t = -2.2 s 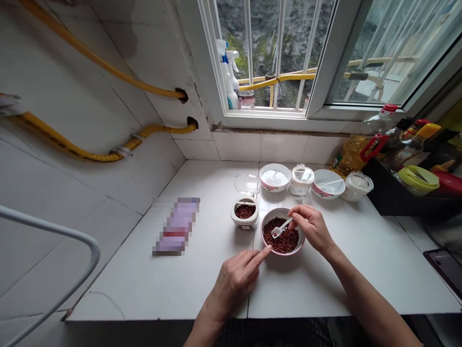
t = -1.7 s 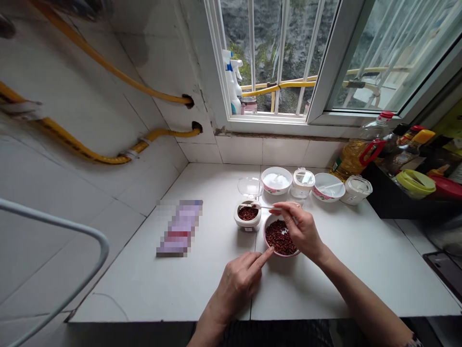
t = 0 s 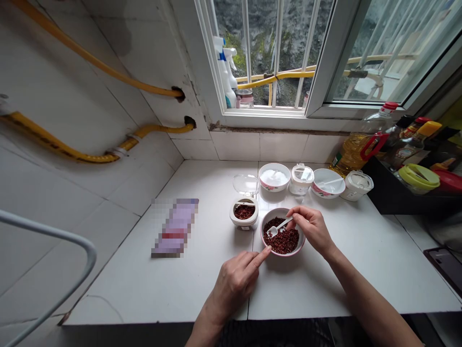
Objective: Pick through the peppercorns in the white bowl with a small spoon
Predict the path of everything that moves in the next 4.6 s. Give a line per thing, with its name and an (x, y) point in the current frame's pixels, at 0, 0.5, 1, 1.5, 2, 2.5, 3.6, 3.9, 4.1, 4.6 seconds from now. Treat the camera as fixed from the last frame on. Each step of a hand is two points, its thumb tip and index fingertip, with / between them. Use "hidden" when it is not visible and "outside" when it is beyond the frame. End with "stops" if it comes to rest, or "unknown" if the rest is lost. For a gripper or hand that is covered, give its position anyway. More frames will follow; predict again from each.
small white plastic spoon: (279, 227) (277, 217) (264, 207) (277, 225) (281, 224) (279, 225) (254, 210) (274, 214) (278, 227) (281, 223)
right hand: (292, 214)/(287, 219) (291, 205)/(287, 209) (285, 212)/(272, 212) (288, 217)/(281, 222) (292, 214)/(286, 218) (290, 215)/(284, 220) (274, 216)/(261, 215) (290, 210)/(282, 211) (289, 219)/(282, 226) (294, 213)/(289, 218)

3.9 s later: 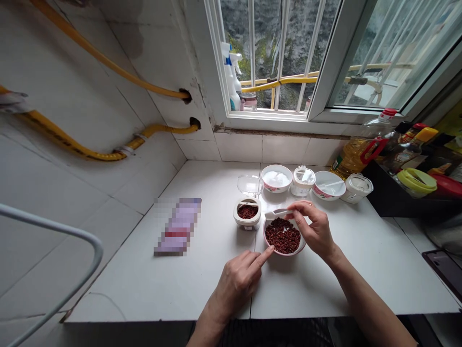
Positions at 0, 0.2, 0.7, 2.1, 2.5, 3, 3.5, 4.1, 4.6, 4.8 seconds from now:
small white plastic spoon: (277, 214) (281, 227) (284, 223) (282, 226) (282, 223) (262, 209) (285, 218) (282, 222) stops
right hand: (293, 210)/(285, 212) (291, 220)/(285, 226) (296, 213)/(291, 218) (294, 215)/(289, 220) (294, 213)/(291, 217) (279, 216)/(268, 213) (297, 213)/(290, 217) (296, 214)/(289, 218) (292, 216)/(287, 220) (292, 214)/(289, 217)

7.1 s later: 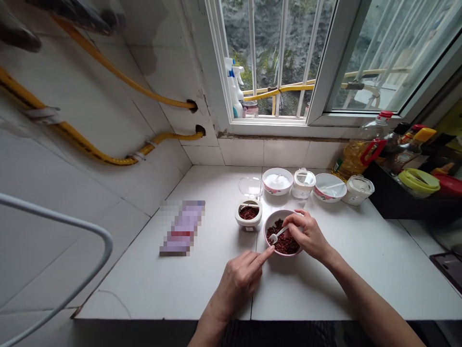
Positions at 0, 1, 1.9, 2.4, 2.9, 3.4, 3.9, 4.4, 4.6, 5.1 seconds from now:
small white plastic spoon: (279, 233) (285, 222) (287, 221) (255, 209) (290, 224) (285, 227) (280, 230) (282, 229) (279, 233) (282, 226)
right hand: (289, 224)/(285, 230) (296, 213)/(293, 214) (299, 210)/(296, 212) (275, 211)/(266, 212) (301, 214)/(296, 219) (299, 214)/(294, 221) (291, 221)/(286, 227) (293, 218)/(288, 225) (290, 222)/(286, 228) (294, 213)/(290, 219)

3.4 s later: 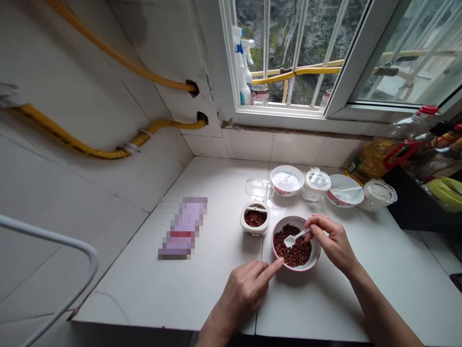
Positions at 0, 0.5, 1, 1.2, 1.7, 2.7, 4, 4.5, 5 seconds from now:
small white plastic spoon: (296, 237) (291, 241) (293, 239) (289, 243) (293, 236) (290, 235) (289, 241) (291, 237) (268, 219)
right hand: (312, 224)/(306, 230) (303, 231)/(297, 238) (305, 228)/(300, 235) (301, 231)/(296, 239) (307, 223)/(302, 228) (302, 230)/(294, 234) (301, 231)/(295, 238) (305, 226)/(301, 230) (288, 227)/(276, 226)

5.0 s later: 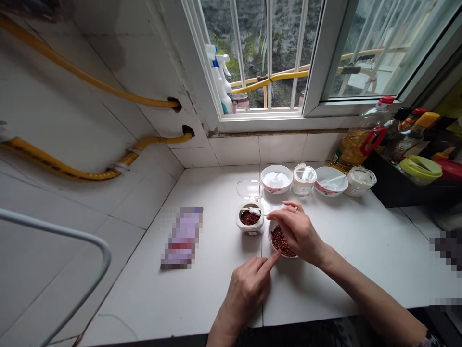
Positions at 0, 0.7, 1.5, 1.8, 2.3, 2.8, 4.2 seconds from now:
small white plastic spoon: (260, 214) (288, 228) (284, 233) (286, 231) (287, 229) (267, 211) (287, 225)
right hand: (279, 218)/(268, 219) (298, 221)/(291, 227) (294, 223)/(289, 231) (297, 219)/(293, 226) (298, 217)/(294, 224) (284, 215)/(274, 213) (299, 215)/(293, 221)

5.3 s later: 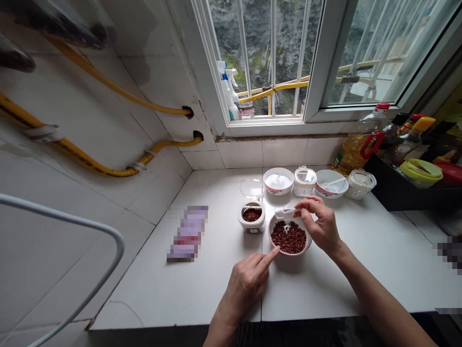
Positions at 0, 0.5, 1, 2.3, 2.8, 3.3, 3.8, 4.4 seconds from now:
small white plastic spoon: (287, 212) (286, 223) (286, 225) (287, 224) (284, 227) (282, 232) (285, 227) (264, 207)
right hand: (300, 208)/(292, 210) (295, 218)/(289, 223) (297, 216)/(292, 221) (296, 216)/(291, 223) (296, 215)/(292, 220) (292, 220)/(288, 227) (295, 216)/(292, 218) (280, 210)/(271, 211)

